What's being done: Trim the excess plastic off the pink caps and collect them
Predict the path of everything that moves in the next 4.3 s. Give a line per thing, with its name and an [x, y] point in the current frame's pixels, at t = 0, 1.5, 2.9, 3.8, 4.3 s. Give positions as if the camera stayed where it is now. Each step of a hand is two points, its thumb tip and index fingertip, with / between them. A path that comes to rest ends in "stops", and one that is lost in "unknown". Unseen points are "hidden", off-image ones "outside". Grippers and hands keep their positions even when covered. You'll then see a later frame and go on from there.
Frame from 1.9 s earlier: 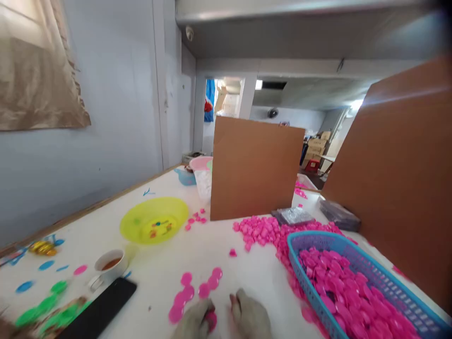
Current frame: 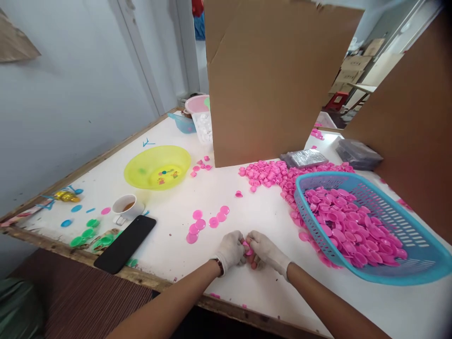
pink plastic disc: [225, 210] [234, 248] [262, 229] hidden hidden
small pink cap: [239, 194] [251, 246] [263, 239] hidden hidden
pink plastic disc: [221, 217] [221, 217] [221, 217] [220, 231] [238, 250]
small pink cap: hidden hidden hidden [251, 197] [255, 239]
left hand: [247, 249]/[247, 246] [234, 243]/[232, 242] [244, 241]/[243, 236] [217, 233]/[224, 230] [234, 240]/[233, 241]
right hand: [248, 241]/[247, 244] [253, 249]/[252, 243] [268, 229]/[266, 227] [252, 199]/[250, 202] [263, 239]/[260, 238]

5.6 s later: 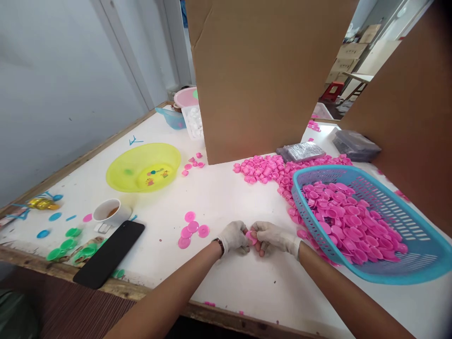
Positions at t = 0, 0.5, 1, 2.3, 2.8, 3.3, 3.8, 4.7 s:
small pink cap: hidden hidden hidden hidden hidden [260, 239] [260, 239] [262, 261]
small pink cap: hidden hidden hidden hidden hidden [270, 267] [275, 268] [267, 318]
left hand: [255, 245]/[249, 237] [251, 243]/[250, 237] [253, 246]/[252, 239] [201, 160]/[198, 152] [222, 198]/[223, 186] [216, 232]/[219, 224] [244, 256]/[247, 256] [229, 285]/[235, 283]

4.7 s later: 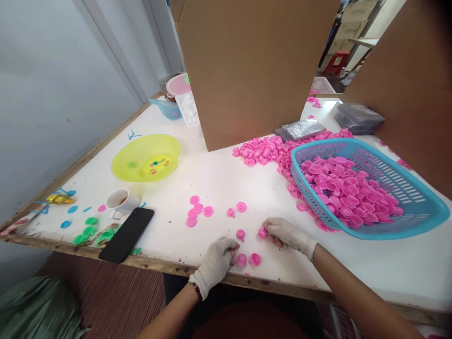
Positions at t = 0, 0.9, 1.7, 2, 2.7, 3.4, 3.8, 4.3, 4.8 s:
pink plastic disc: [208, 211] [208, 211] [208, 211] [208, 211] [208, 211] [208, 211] [211, 213] [216, 220] [262, 254]
pink plastic disc: [242, 206] [242, 206] [280, 251] [281, 256] [269, 261] [284, 237] hidden hidden hidden
small pink cap: [242, 260] [252, 262] [252, 236] [252, 236] [252, 236] [252, 236] [249, 240] [257, 256] hidden
small pink cap: [255, 259] [255, 259] [255, 259] [255, 259] [269, 260] [285, 252] hidden hidden hidden
left hand: [234, 253]/[239, 251] [246, 260]/[246, 263] [233, 243]/[232, 250] [245, 248]/[246, 251] [265, 261]/[264, 262] [244, 251]/[246, 248] [211, 215]/[212, 213] [214, 221]/[216, 224] [252, 254]/[252, 251]
right hand: [268, 230]/[269, 234] [267, 233]/[264, 235] [282, 245]/[284, 253] [283, 251]/[286, 260] [272, 264]/[268, 263] [292, 243]/[291, 237] [258, 237]/[255, 233] [267, 257]/[261, 257] [267, 259]/[267, 260]

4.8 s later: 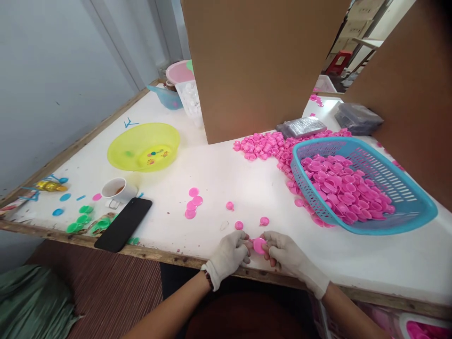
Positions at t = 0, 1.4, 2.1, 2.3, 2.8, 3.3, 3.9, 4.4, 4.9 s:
pink plastic disc: [197, 201] hidden [259, 252] [261, 240] [259, 240] [258, 242] hidden hidden hidden
pink plastic disc: [191, 206] [191, 206] [191, 206] [191, 206] [191, 206] [191, 206] [202, 216] [213, 224] [249, 232]
small pink cap: [239, 225] [239, 225] [239, 225] [239, 225] [239, 225] [239, 225] [239, 225] [248, 234] [251, 239]
small pink cap: [264, 221] [264, 222] [259, 241] [260, 243] [262, 248] [261, 250] hidden hidden hidden
left hand: [250, 245]/[250, 242] [201, 201]/[199, 200] [253, 243]/[252, 245] [257, 240]/[256, 240] [263, 240]/[257, 237] [261, 243]/[258, 241] [197, 214]/[198, 210] [212, 224]/[213, 222] [250, 232]/[248, 230]
right hand: [264, 250]/[265, 251] [274, 229]/[267, 218] [264, 246]/[263, 250] [264, 242]/[265, 244] [258, 240]/[259, 240] [258, 239]/[258, 239] [300, 213]/[294, 211] [256, 244]/[245, 235] [253, 234]/[254, 236]

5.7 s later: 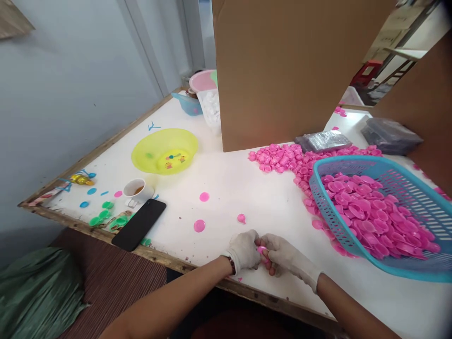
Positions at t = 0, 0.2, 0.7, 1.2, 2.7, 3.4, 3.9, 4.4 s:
pink plastic disc: [204, 197] [204, 197] [224, 224] [257, 269] hidden hidden hidden hidden
pink plastic disc: [199, 226] [199, 226] [199, 226] [199, 226] hidden [266, 267] [268, 238] [265, 240]
small pink cap: [242, 218] [242, 218] [240, 218] [256, 251] hidden hidden hidden hidden
left hand: [263, 262]/[261, 249] [254, 254]/[250, 248] [205, 202]/[207, 201] [246, 261]/[249, 263] [205, 224]/[209, 216] [262, 264]/[260, 264] [267, 239]/[265, 239] [266, 241]/[264, 238]
right hand: [259, 252]/[259, 251] [274, 247]/[271, 244] [247, 238]/[239, 220] [273, 267]/[267, 262] [324, 233]/[320, 217] [277, 269]/[270, 262] [268, 238]/[269, 242] [265, 239]/[266, 239]

